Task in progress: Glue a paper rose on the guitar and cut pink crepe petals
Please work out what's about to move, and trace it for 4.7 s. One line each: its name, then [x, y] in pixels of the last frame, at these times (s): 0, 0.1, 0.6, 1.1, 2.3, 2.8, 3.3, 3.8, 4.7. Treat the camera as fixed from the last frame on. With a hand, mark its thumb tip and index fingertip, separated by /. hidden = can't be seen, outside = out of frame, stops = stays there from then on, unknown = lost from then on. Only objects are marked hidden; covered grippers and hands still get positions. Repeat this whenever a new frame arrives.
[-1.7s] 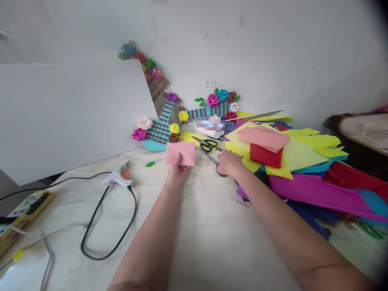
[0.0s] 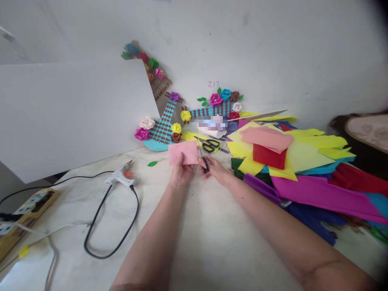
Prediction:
pink crepe paper strip: [183, 153] [184, 153] [185, 152] [187, 153] [187, 154] [189, 155] [189, 154] [185, 155] [191, 158]
black-handled scissors with silver blades: [204, 160] [204, 160] [204, 161] [204, 159] [205, 159] [207, 159] [209, 157] [221, 146] [237, 156]
right hand: [198, 160]/[201, 162] [198, 160]/[200, 162] [198, 161]/[201, 163] [198, 159]/[200, 160] [199, 158]/[201, 159] [202, 155]/[203, 157] [202, 157]/[205, 155] [220, 151]/[221, 150] [220, 153]/[220, 148]

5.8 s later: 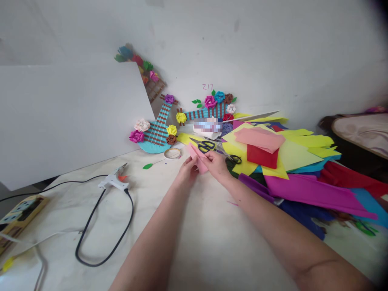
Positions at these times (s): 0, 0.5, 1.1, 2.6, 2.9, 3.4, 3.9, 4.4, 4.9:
pink crepe paper strip: [199, 159] [197, 157] [198, 160] [194, 162] [193, 166] [191, 166] [189, 166] [188, 169] [186, 170]
left hand: [197, 156]/[199, 154] [197, 159]/[197, 156] [195, 158]/[196, 156] [175, 154]/[179, 155] [171, 157]/[172, 162] [172, 160]/[172, 166] [166, 160]/[167, 165] [168, 168]/[168, 166] [150, 169]/[148, 169]
right hand: [201, 157]/[203, 160] [198, 164]/[198, 152] [197, 172]/[196, 150] [216, 157]/[215, 148] [219, 160]/[217, 155] [203, 172]/[205, 167] [202, 172]/[205, 166] [204, 171]/[204, 167] [224, 160]/[222, 154]

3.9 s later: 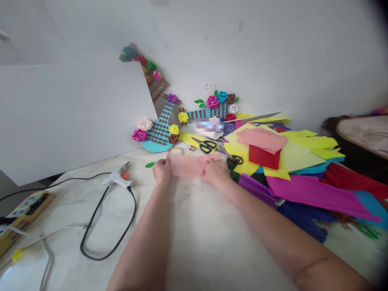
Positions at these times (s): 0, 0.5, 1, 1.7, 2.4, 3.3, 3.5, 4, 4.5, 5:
pink crepe paper strip: [191, 166] [189, 169] [188, 170] [186, 173] [190, 172] [193, 170] [193, 170] [192, 170] [186, 170] [187, 171]
left hand: [168, 159]/[169, 164] [170, 167]/[170, 165] [153, 168]/[150, 168] [154, 169]/[154, 168] [164, 169]/[162, 167] [157, 174]/[159, 170] [157, 174]/[159, 171] [167, 174]/[164, 167] [176, 168]/[168, 158] [180, 170]/[173, 155]
right hand: [204, 172]/[207, 166] [206, 170]/[205, 167] [226, 160]/[224, 154] [200, 181]/[196, 170] [194, 178]/[189, 172] [183, 181]/[177, 172] [183, 181]/[179, 180] [185, 175]/[182, 173] [188, 166]/[188, 160] [188, 167]/[191, 167]

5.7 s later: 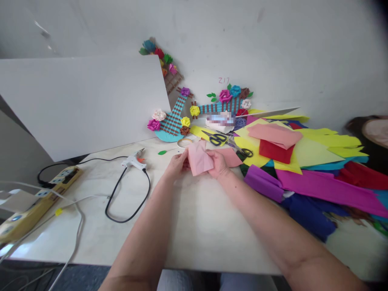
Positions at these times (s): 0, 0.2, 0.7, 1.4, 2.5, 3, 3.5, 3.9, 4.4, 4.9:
pink crepe paper strip: [201, 158] [201, 159] [201, 159] [203, 160] [200, 155] [198, 157] [202, 162] [202, 165] stops
left hand: [189, 149]/[191, 158] [190, 150]/[190, 158] [190, 151]/[187, 159] [185, 147]/[188, 155] [187, 151]/[185, 159] [183, 147]/[180, 143] [190, 152]/[187, 160] stops

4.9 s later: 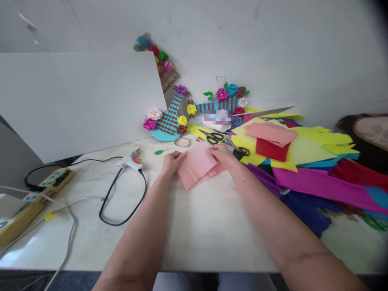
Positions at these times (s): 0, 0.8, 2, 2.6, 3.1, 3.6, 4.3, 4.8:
pink crepe paper strip: [198, 166] [203, 167] [199, 163] [200, 163] [200, 163] [199, 163] [199, 162] [197, 157]
black-handled scissors with silver blades: [237, 150] [238, 149] [238, 146] [239, 143] [218, 137] [219, 130] [215, 146] [226, 148]

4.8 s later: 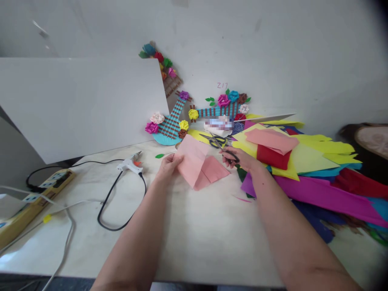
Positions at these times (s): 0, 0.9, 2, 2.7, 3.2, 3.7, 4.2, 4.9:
black-handled scissors with silver blades: [227, 154] [229, 165] [212, 164] stops
right hand: [223, 154]/[222, 155] [227, 167]/[228, 171] [209, 168]/[205, 168] [211, 168]/[208, 168] [212, 167]/[209, 168] [210, 168]/[209, 168] stops

